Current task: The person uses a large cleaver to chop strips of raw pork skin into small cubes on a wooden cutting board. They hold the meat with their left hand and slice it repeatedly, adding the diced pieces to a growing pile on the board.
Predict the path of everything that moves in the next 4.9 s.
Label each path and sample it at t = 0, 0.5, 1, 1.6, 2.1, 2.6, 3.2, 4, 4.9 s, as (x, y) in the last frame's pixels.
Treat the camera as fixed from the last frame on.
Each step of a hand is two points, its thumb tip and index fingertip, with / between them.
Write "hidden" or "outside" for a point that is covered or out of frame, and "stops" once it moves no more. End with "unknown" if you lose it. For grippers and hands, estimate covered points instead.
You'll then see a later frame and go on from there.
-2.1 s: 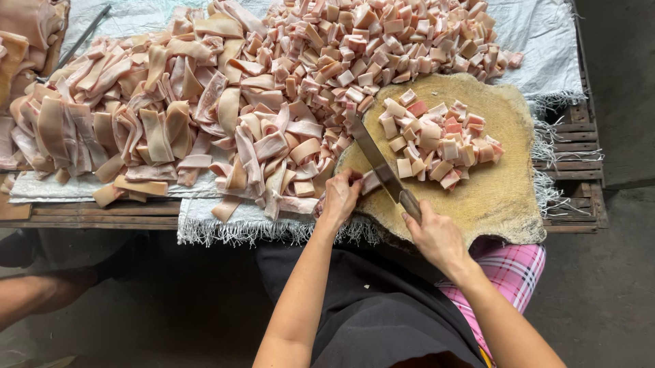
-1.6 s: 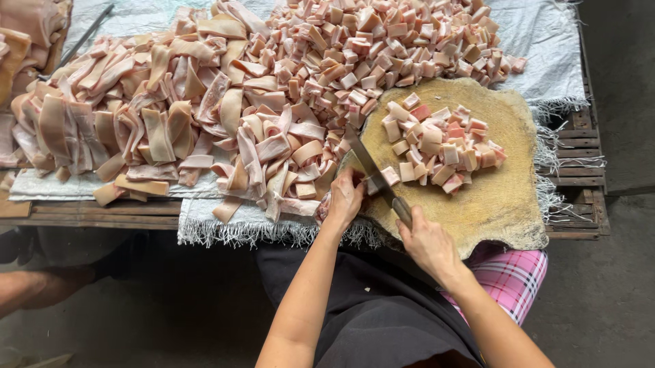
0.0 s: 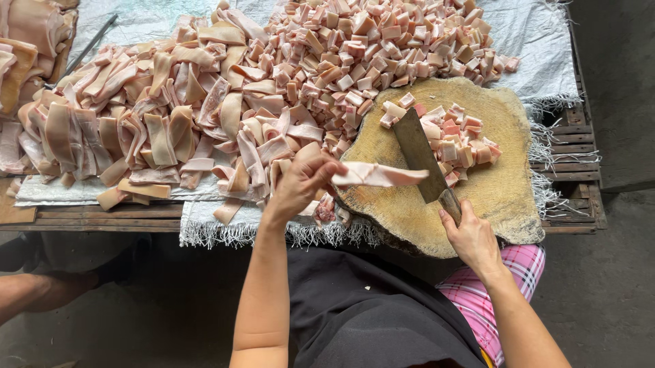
large steel cleaver: (423, 162) (421, 163) (418, 165) (386, 164) (380, 151) (399, 120) (376, 149) (388, 157) (383, 139)
long pork skin strip: (377, 175) (369, 189) (359, 188) (354, 190) (359, 186) (358, 188) (359, 187) (359, 191) (371, 187)
left hand: (333, 168)/(346, 174) (348, 197)/(343, 191) (330, 203)/(331, 196) (323, 203)/(323, 195) (329, 199)/(329, 192) (340, 197)/(338, 189) (344, 196)/(342, 187) (352, 192)/(346, 188) (360, 189)/(357, 186)
right hand: (442, 210)/(458, 205) (441, 211)/(457, 209) (436, 214)/(449, 212) (408, 213)/(421, 213) (401, 206)/(417, 200) (411, 198)/(421, 198) (396, 206)/(409, 203) (413, 209)/(422, 212) (405, 212)/(414, 210)

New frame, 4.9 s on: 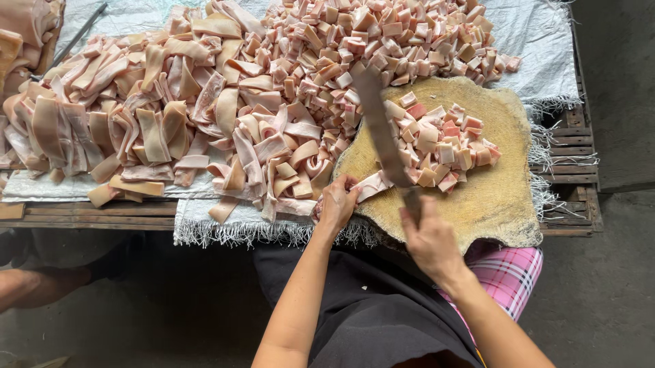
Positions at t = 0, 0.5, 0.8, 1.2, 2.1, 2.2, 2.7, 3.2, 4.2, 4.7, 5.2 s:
large steel cleaver: (384, 138) (390, 122) (368, 171) (422, 154) (491, 111) (494, 93) (515, 58) (490, 130) (467, 125) (436, 138) (417, 150)
heap of diced pork skin: (442, 143) (442, 143) (442, 143) (442, 143) (487, 60) (486, 39) (478, 7) hidden hidden hidden hidden
few pork skin cubes: hidden hidden hidden hidden (394, 145) (394, 145) (394, 138) (394, 130) (370, 102) hidden hidden
left hand: (359, 188)/(355, 184) (348, 179)/(351, 176) (359, 190)/(350, 183) (365, 177)/(368, 173) (453, 122)/(466, 92) (440, 104)/(469, 78) (459, 77)/(467, 38) (406, 181)/(422, 156) (379, 126)/(386, 121) (291, 171)/(280, 154) (295, 160)/(292, 165)
right hand: (405, 213)/(415, 211) (409, 209)/(420, 209) (397, 220)/(409, 220) (441, 213)/(446, 219) (472, 162)/(486, 168) (474, 148)/(487, 154) (504, 118)/(514, 119) (491, 181)/(499, 183) (470, 175)/(482, 178) (449, 200)/(461, 197) (429, 204)/(447, 197)

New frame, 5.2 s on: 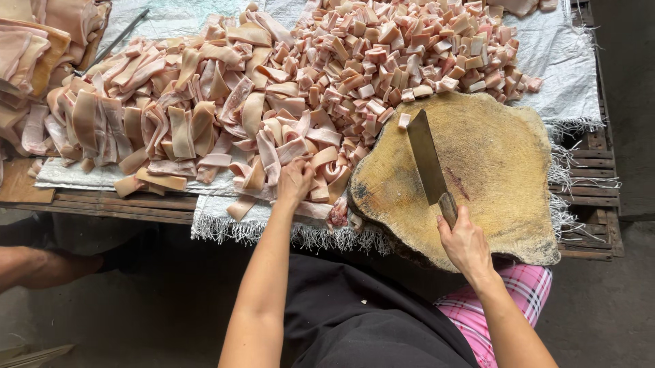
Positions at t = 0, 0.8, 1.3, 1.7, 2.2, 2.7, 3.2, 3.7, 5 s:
large steel cleaver: (430, 164) (442, 171) (419, 144) (433, 123) (417, 149) (408, 162) (390, 172) (379, 181) (449, 166)
pink pork skin strip: (292, 151) (389, 191) (387, 193) (387, 188) (383, 190) (385, 190) (382, 191) hidden hidden
pale pork skin strip: (297, 186) (297, 186) (297, 186) (297, 186) (297, 186) (297, 186) (297, 186) (293, 185) (417, 184)
left hand: (310, 165)/(307, 169) (357, 202)/(368, 192) (360, 195)/(356, 193) (364, 192)/(360, 190) (370, 190)/(367, 188) (376, 188)/(375, 185) (376, 190)/(374, 185) (282, 201)/(273, 191) (381, 187)/(368, 175)
right hand: (439, 217)/(457, 212) (449, 224)/(464, 220) (430, 220)/(439, 217) (447, 202)/(456, 202) (434, 212)/(446, 213) (429, 217)/(438, 220) (415, 223)/(426, 224) (405, 231)/(418, 224) (457, 223)/(472, 215)

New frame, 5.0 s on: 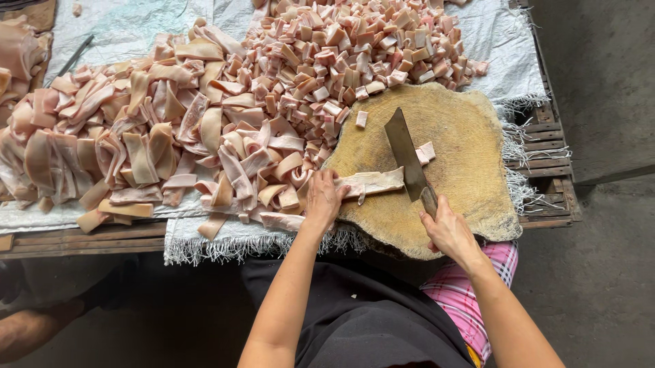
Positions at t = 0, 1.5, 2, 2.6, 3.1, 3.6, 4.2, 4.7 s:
large steel cleaver: (408, 158) (374, 157) (368, 162) (366, 165) (359, 172) (382, 113) (373, 156) (358, 163)
pale pork skin strip: (368, 183) (350, 186) (349, 186) (349, 187) (348, 189) (351, 184) stops
left hand: (348, 188)/(334, 177) (334, 189)/(332, 184) (337, 187)/(335, 183) (339, 187)/(338, 182) (340, 182)/(336, 178) (341, 179)/(337, 172) (352, 192)/(349, 181) (354, 190)/(346, 178)
right hand: (423, 212)/(437, 202) (398, 206)/(406, 204) (392, 212)/(401, 213) (392, 214)/(400, 214) (382, 219)/(396, 220) (399, 201)/(409, 201) (392, 205)/(405, 205) (385, 209)/(397, 208)

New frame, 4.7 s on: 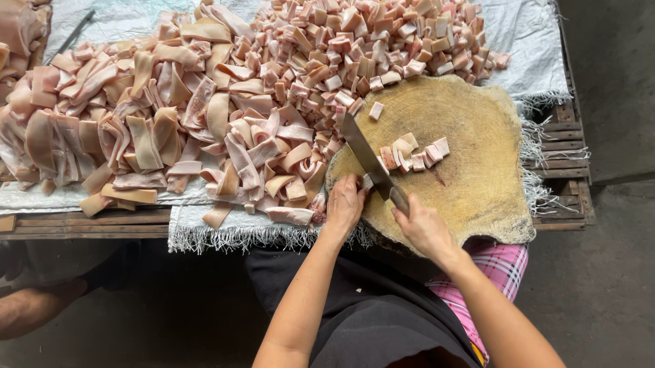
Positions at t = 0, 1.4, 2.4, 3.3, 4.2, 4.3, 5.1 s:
large steel cleaver: (368, 159) (391, 157) (382, 127) (354, 178) (420, 160) (420, 159) (393, 145)
pink pork skin strip: hidden hidden hidden hidden (377, 184) (376, 183) (361, 185)
left hand: (363, 188)/(356, 175) (362, 179)/(358, 176) (351, 175)/(350, 173) (280, 173)/(278, 164) (360, 173)/(354, 173) (355, 176)/(349, 176) (341, 192)/(338, 190)
right hand: (396, 209)/(408, 208) (412, 210)/(425, 203) (403, 211)/(412, 208) (383, 225)/(394, 217) (431, 219)/(443, 210) (431, 220)/(443, 209) (412, 203)/(421, 204)

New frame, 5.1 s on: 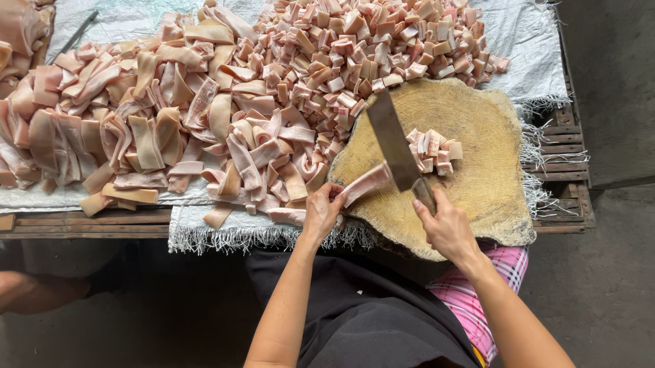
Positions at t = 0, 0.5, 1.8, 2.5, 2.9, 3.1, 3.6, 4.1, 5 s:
large steel cleaver: (396, 145) (373, 138) (371, 169) (370, 164) (371, 153) (362, 180) (413, 157) stops
long wide pork skin strip: hidden hidden hidden hidden hidden hidden (300, 176) (338, 156) (350, 177)
left hand: (343, 192)/(340, 190) (333, 185)/(332, 177) (347, 178)/(345, 177) (348, 181)/(345, 173) (290, 174)/(289, 168) (309, 174)/(309, 159) (297, 183)/(296, 178) (327, 158)/(333, 154) (297, 173)/(294, 173)
right hand: (415, 203)/(424, 203) (399, 196)/(406, 188) (393, 217)/(406, 212) (395, 214)/(405, 216) (398, 220)/(405, 218) (394, 229)/(402, 225) (425, 206)/(442, 203) (430, 210)/(447, 207) (426, 212)/(442, 208)

